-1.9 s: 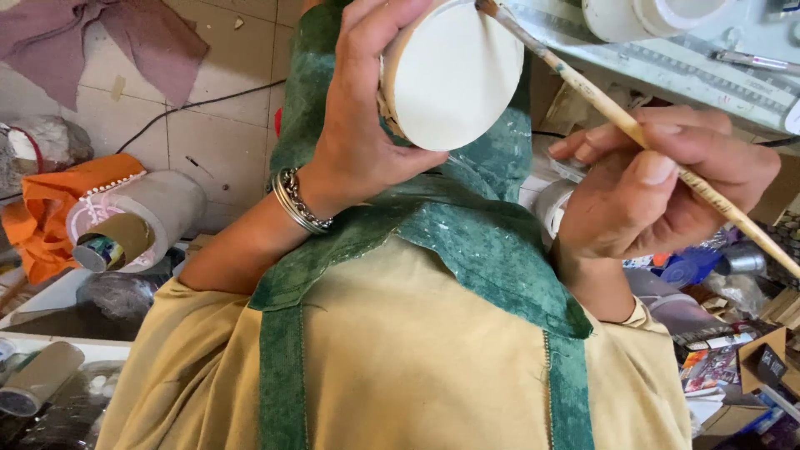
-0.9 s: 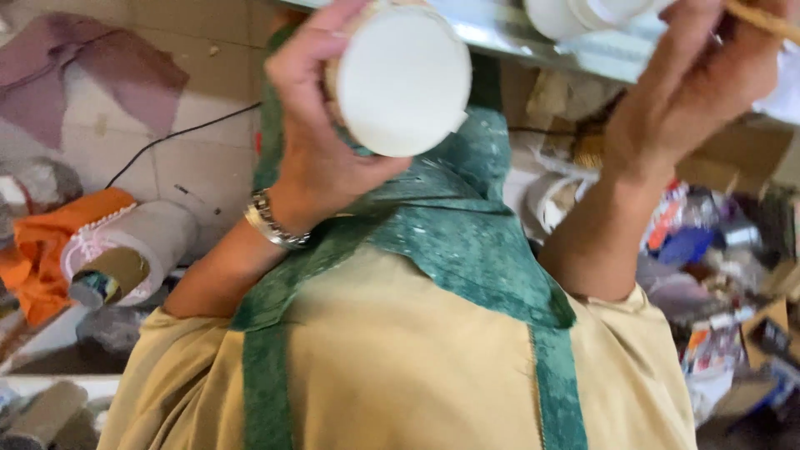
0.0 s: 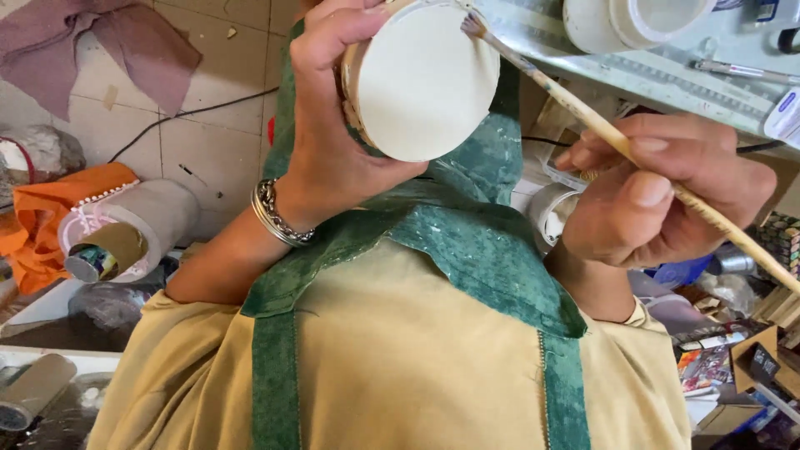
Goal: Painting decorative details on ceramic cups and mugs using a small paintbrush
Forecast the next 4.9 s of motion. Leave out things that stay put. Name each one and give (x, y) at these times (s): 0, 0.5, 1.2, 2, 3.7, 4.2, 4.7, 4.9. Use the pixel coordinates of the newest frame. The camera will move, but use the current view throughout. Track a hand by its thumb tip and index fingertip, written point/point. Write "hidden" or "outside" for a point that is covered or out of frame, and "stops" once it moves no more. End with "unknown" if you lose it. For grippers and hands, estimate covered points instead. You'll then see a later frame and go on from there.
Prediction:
wooden-handled paintbrush: (631, 150) (613, 161) (621, 215) (546, 185) (599, 142) (618, 108) (630, 116) (596, 161)
cream cup with rose decorations: (421, 80) (431, 85) (413, 74) (433, 73) (444, 82) (444, 80) (429, 74) (428, 72)
left hand: (443, 129)/(363, 25) (455, 137)/(383, 29) (441, 126)/(347, 26) (446, 134)/(368, 24) (450, 143)/(393, 28) (452, 141)/(392, 24) (449, 137)/(390, 19) (448, 132)/(389, 17)
right hand: (653, 173)/(656, 145) (625, 182)/(612, 150) (622, 218)/(595, 198) (575, 199)/(570, 176) (645, 166)/(621, 158) (661, 147)/(634, 135) (689, 155)/(659, 150) (630, 171)/(602, 165)

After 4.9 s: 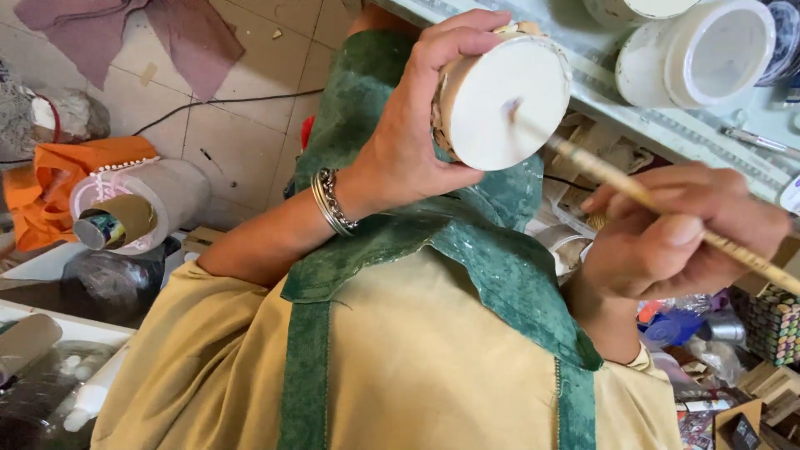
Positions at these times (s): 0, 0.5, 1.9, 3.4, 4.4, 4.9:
wooden-handled paintbrush: (650, 198) (677, 170) (674, 170) (647, 217) (644, 202) outside
cream cup with rose decorations: (504, 98) (502, 101) (497, 100) (487, 88) (495, 92) (488, 115)
left hand: (505, 154)/(486, 44) (504, 158)/(486, 50) (488, 157)/(459, 46) (491, 143)/(444, 30) (489, 152)/(461, 28) (455, 185)/(474, 45)
right hand: (686, 210)/(653, 203) (717, 208)/(702, 194) (707, 201)/(690, 186) (693, 230)/(673, 216) (680, 254)/(682, 213) outside/(794, 165)

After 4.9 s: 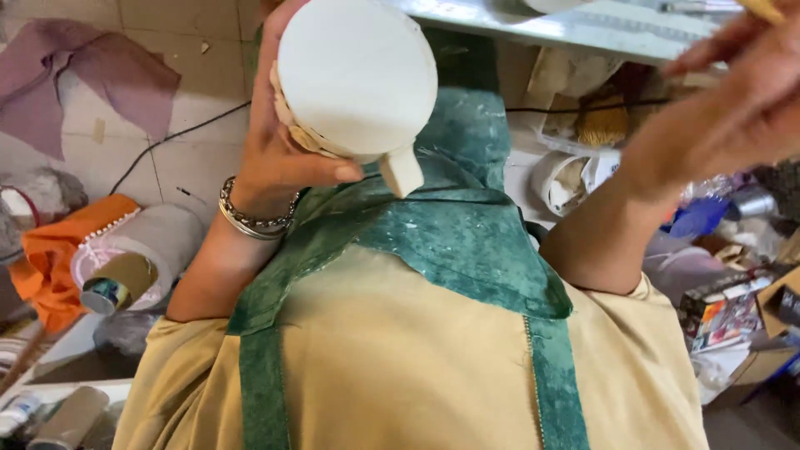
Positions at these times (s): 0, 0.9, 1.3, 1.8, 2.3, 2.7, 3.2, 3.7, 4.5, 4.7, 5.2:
wooden-handled paintbrush: (762, 9) (600, 180) (529, 255) (547, 269) (559, 302) (595, 231) (589, 247) (550, 344) (558, 352) (556, 340) (586, 319)
cream cup with rose decorations: (356, 82) (341, 95) (386, 114) (412, 145) (405, 157) (411, 154) (409, 151) (406, 169) (400, 181) (402, 177) (402, 153)
left hand: (352, 171)/(305, 6) (245, 59)/(312, 25) (305, 72)/(367, 65) (362, 116)/(407, 113) (363, 156)/(391, 138) (351, 145)/(408, 132) (351, 141)/(413, 113) (363, 155)/(402, 117) (367, 173)/(410, 128) (363, 170)/(416, 133) (345, 157)/(367, 110)
right hand: (792, 42)/(731, 25) (731, 155)/(691, 148) (543, 256)/(536, 246) (561, 289)/(559, 256) (591, 317)/(583, 300) (603, 293)/(601, 250) (605, 247)/(593, 246) (537, 344)/(541, 333) (550, 351)/(560, 346) (548, 345)/(554, 333) (600, 335)/(605, 311)

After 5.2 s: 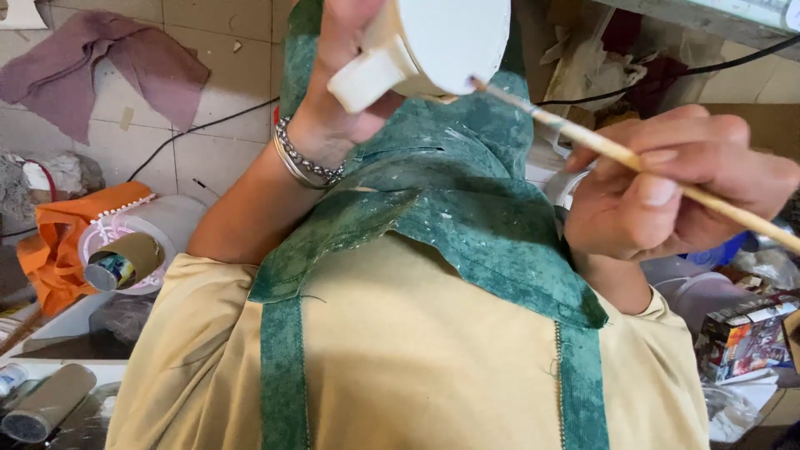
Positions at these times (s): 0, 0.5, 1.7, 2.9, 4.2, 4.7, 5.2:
wooden-handled paintbrush: (638, 162) (664, 141) (698, 126) (671, 175) (661, 158) (646, 198) (642, 204)
cream cup with rose decorations: (438, 40) (434, 36) (440, 31) (466, 58) hidden (464, 56) (466, 54)
left hand: (380, 39)/outside outside/(453, 4) (358, 2)/(488, 30) (454, 101)/(450, 6) unknown
right hand: (656, 166)/(658, 157) (691, 146)/(688, 141) (719, 125)/(690, 128) (678, 170)/(653, 173) (673, 156)/(661, 152) (631, 183)/(625, 177) (616, 182)/(609, 179)

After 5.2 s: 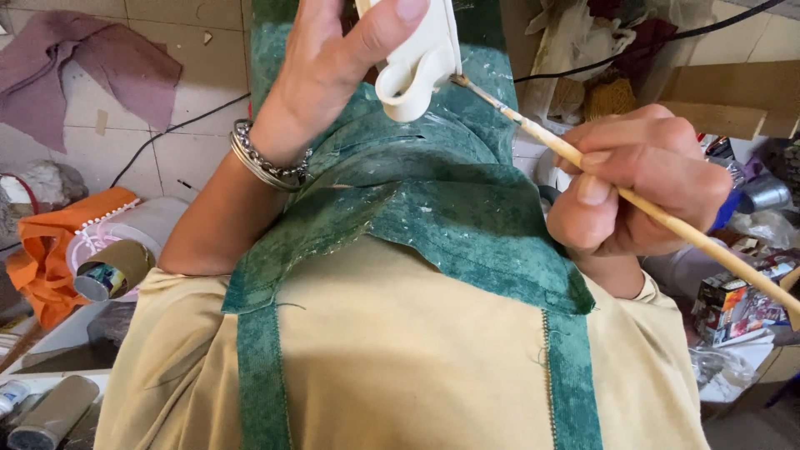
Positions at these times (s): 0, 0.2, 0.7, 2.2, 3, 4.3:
wooden-handled paintbrush: (625, 190) (645, 177) (650, 159) (651, 130) (605, 160) (598, 138)
cream cup with rose decorations: (427, 32) (429, 31) (431, 29) (408, 64) (414, 62) (432, 72)
right hand: (596, 168)/(590, 162) (632, 178)/(631, 159) (644, 151)/(636, 137) (678, 131)/(666, 136) (631, 152)/(623, 151) (636, 129)/(625, 129)

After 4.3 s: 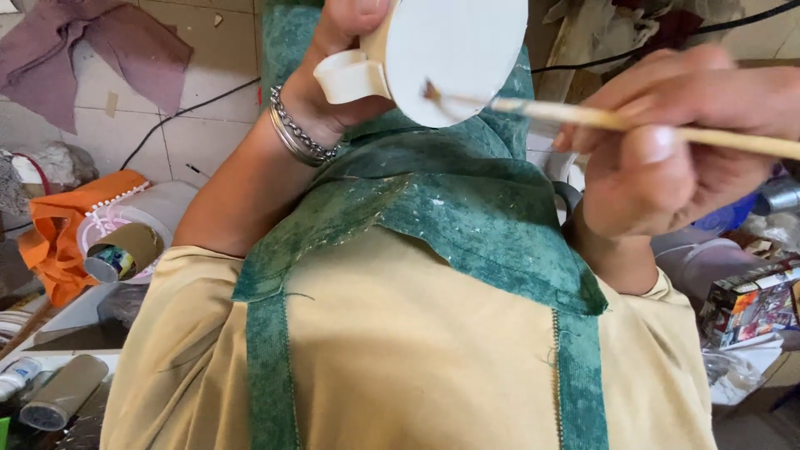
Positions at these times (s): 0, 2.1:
wooden-handled paintbrush: (625, 122) (727, 30)
left hand: (375, 15)/(428, 9) outside
right hand: (669, 112)/(655, 113) (729, 82)/(733, 46)

